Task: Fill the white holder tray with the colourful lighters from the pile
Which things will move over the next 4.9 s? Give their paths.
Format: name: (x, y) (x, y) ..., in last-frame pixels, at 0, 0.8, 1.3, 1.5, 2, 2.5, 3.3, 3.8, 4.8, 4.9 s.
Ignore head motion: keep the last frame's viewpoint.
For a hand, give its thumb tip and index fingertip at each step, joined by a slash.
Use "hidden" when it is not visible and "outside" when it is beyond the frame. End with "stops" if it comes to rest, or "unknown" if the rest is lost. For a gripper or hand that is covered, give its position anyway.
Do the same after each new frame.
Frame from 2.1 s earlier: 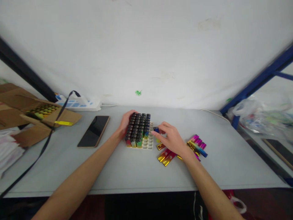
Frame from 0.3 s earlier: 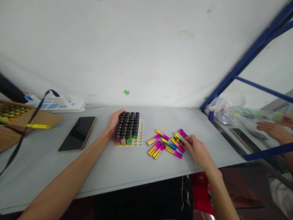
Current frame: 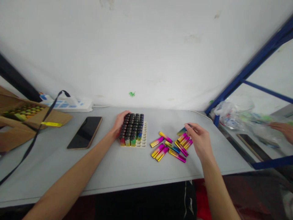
blue and gold lighter: (183, 130) (158, 124) (158, 125) (156, 125) (151, 130) (141, 138) (139, 140) stops
blue and gold lighter: (173, 147) hidden hidden hidden hidden hidden (172, 147) (165, 126) (151, 126) (151, 126)
right hand: (185, 125)/(185, 126) (150, 119)/(157, 130) (151, 122)/(156, 130) (148, 121)/(154, 130) (148, 127)/(154, 135) (140, 141)/(144, 141) (172, 148)/(172, 148) (163, 123)/(164, 122) (146, 124)/(145, 131) (147, 123)/(144, 129)

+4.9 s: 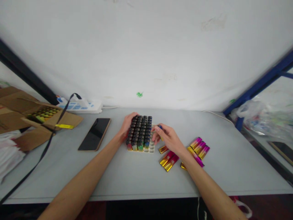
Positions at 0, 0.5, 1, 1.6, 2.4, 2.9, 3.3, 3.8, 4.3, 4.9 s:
blue and gold lighter: (159, 130) (164, 133) (165, 134) (162, 131) (149, 146) (147, 146) stops
pink and gold lighter: (173, 142) (173, 142) (173, 142) (173, 142) (173, 142) (173, 142) (173, 142) (168, 127) (169, 124) (174, 120)
right hand: (155, 127)/(152, 133) (153, 129)/(165, 139) (154, 129)/(164, 139) (157, 129)/(160, 133) (146, 148)/(151, 149) (143, 151)/(151, 151) (171, 138)/(173, 136) (167, 127)/(167, 126) (163, 121)/(163, 126) (166, 118)/(168, 130)

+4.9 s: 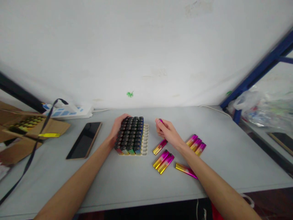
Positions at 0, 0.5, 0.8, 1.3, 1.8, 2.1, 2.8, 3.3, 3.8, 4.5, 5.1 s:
pink and gold lighter: (161, 122) (163, 126) (163, 126) (155, 123) (149, 121) (148, 122) stops
pink and gold lighter: (160, 147) (160, 147) (160, 147) (160, 147) (160, 147) (160, 147) (158, 144) (159, 124) (165, 125) (165, 128) (151, 127)
right hand: (155, 119)/(161, 130) (154, 124)/(162, 133) (155, 124)/(162, 133) (149, 119)/(150, 123) (145, 121)/(145, 122) (145, 126)/(146, 126) (161, 146)/(163, 141) (161, 120)/(159, 118) (163, 117)/(161, 129) (162, 121)/(165, 132) (150, 123)/(151, 124)

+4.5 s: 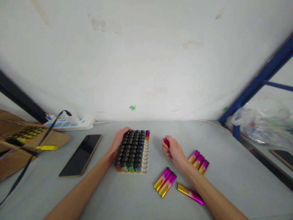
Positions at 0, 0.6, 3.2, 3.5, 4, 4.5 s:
pink and gold lighter: (166, 142) (153, 141) (147, 138) stops
pink and gold lighter: (168, 185) (168, 185) (159, 141) (161, 140) (161, 143) (155, 143)
right hand: (163, 135)/(167, 147) (152, 137)/(153, 138) (156, 136)/(154, 142) (159, 131)/(162, 148) (158, 137)/(164, 150) (153, 137)/(151, 142)

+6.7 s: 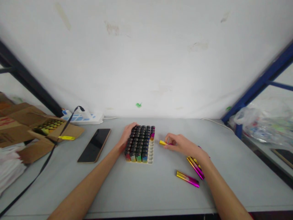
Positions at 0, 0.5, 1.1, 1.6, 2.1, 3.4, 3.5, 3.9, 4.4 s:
pink and gold lighter: (165, 143) (165, 139) (166, 132) (168, 138) (166, 136) (153, 138) stops
pink and gold lighter: (188, 178) (188, 178) (188, 178) (188, 178) (188, 178) (188, 178) (188, 178) (176, 166) (165, 136)
right hand: (164, 147)/(165, 145) (163, 138)/(161, 140) (163, 132)/(163, 139) (162, 137)/(169, 145) (159, 134)/(163, 141) (168, 144)/(168, 143) (175, 153)/(173, 150) (175, 167)/(176, 164) (165, 130)/(164, 134)

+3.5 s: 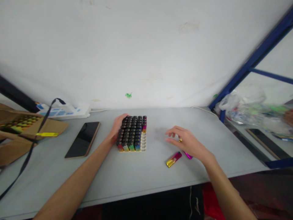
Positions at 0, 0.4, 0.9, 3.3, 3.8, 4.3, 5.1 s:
pink and gold lighter: (174, 159) (167, 151) (156, 124) (144, 131) stops
left hand: (130, 114)/(130, 119) (129, 114)/(129, 119) (129, 114)/(129, 120) (126, 112)/(129, 119) (127, 113)/(129, 118) (126, 112)/(128, 118) (124, 111)/(129, 118)
right hand: (166, 140)/(164, 138) (167, 153)/(167, 150) (155, 119)/(155, 124) (143, 135)/(146, 134) (144, 135)/(147, 137) (144, 135)/(147, 136) (184, 148)/(185, 144)

